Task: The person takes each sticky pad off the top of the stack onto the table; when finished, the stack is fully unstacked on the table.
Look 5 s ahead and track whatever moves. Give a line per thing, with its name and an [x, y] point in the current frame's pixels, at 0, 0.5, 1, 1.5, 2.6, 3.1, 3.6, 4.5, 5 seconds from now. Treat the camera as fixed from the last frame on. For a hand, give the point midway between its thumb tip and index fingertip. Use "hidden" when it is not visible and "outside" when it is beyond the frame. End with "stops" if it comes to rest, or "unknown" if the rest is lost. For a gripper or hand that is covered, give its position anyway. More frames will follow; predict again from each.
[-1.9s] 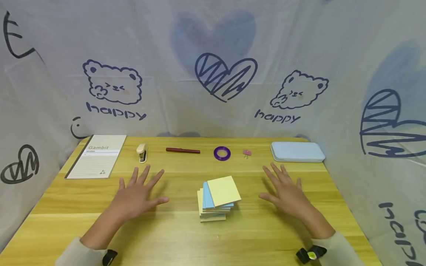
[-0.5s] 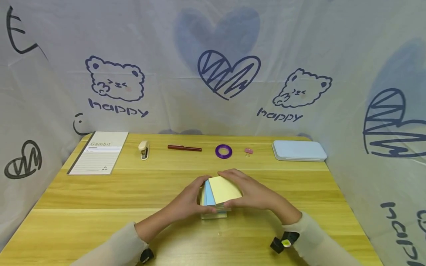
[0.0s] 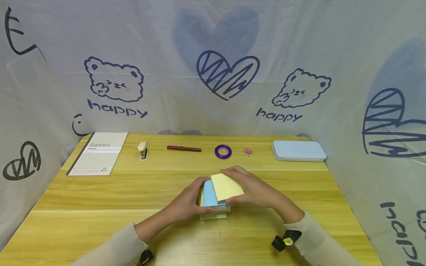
yellow sticky pad: [228, 186] [238, 168] stops
blue sticky pad: [212, 194] [212, 194] [212, 194] [212, 194] [217, 192] [217, 193] [227, 190] [260, 170] [260, 171]
right hand: [220, 183] [232, 166] [233, 165] [232, 168] [218, 188] [217, 189] [225, 186] [256, 167] [256, 169]

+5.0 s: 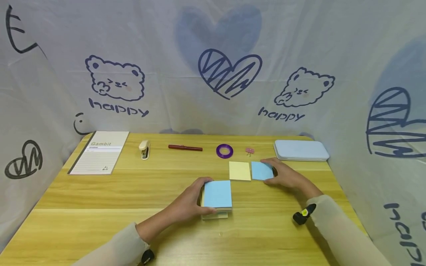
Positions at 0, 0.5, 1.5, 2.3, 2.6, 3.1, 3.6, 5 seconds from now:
blue sticky pad: [217, 194] [217, 194] [217, 195] [244, 188] [264, 179] [285, 172] stops
right hand: [258, 169] [256, 167] [218, 191] [242, 184] [262, 176] [281, 170] [280, 170] [239, 183]

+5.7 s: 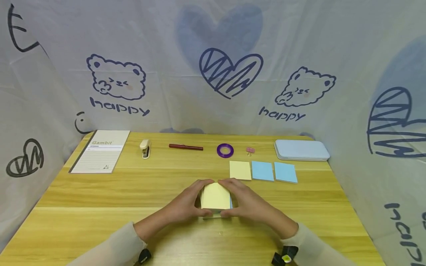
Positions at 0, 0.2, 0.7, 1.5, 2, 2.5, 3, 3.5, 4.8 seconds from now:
yellow sticky pad: [216, 196] [217, 196] [242, 189] [246, 197] stops
yellow sticky pad: hidden hidden [214, 196] [214, 196] [214, 196] [215, 197] [215, 197] [223, 195] [273, 199]
right hand: [218, 193] [218, 193] [241, 186] [243, 194] [240, 192] [218, 193] [218, 193] [224, 191] [269, 196]

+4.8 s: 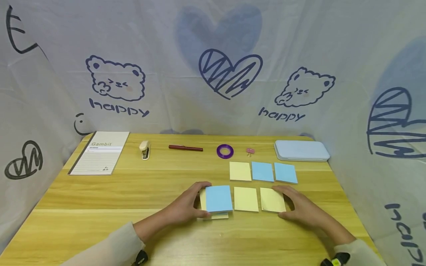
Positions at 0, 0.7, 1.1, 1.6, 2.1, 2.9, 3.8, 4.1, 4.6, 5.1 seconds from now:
blue sticky pad: [219, 199] [219, 199] [218, 200] [228, 198] [262, 199] [304, 202] stops
right hand: [269, 196] [232, 193] [219, 196] [227, 194] [260, 194] [297, 197] [293, 199] [286, 196] [260, 195] [231, 195]

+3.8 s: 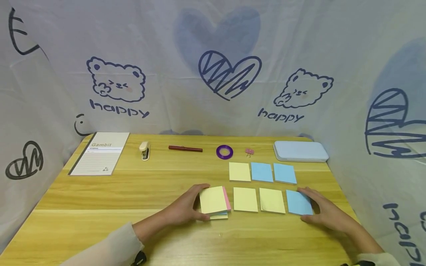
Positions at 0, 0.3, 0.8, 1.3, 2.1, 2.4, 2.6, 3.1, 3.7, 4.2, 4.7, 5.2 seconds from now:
yellow sticky pad: [213, 200] [213, 200] [213, 200] [213, 200] [215, 200] [225, 199] [234, 202] [251, 224] [246, 233] stops
pink sticky pad: [227, 199] [227, 199] [227, 199] [227, 199] [227, 199] [227, 199] [227, 199] [227, 199] [227, 199] [227, 199] [227, 199] [217, 200]
right hand: [292, 199] [285, 196] [259, 195] [230, 195] [218, 194] [227, 194] [237, 197] [251, 216] [247, 227] [247, 221] [232, 195] [218, 196]

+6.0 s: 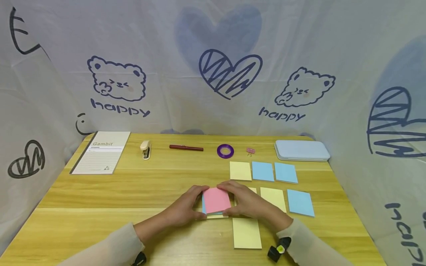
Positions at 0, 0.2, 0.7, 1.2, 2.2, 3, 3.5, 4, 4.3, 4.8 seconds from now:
pink sticky pad: [217, 200] [219, 200] [239, 205] [270, 220] [281, 235] [276, 239] stops
blue sticky pad: [204, 205] [204, 205] [204, 205] [204, 205] [204, 205] [204, 205] [204, 205] [218, 205] [218, 205] [224, 206]
right hand: [218, 196] [220, 195] [239, 200] [266, 216] [276, 231] [253, 206] [226, 195] [219, 200] [218, 200] [224, 199]

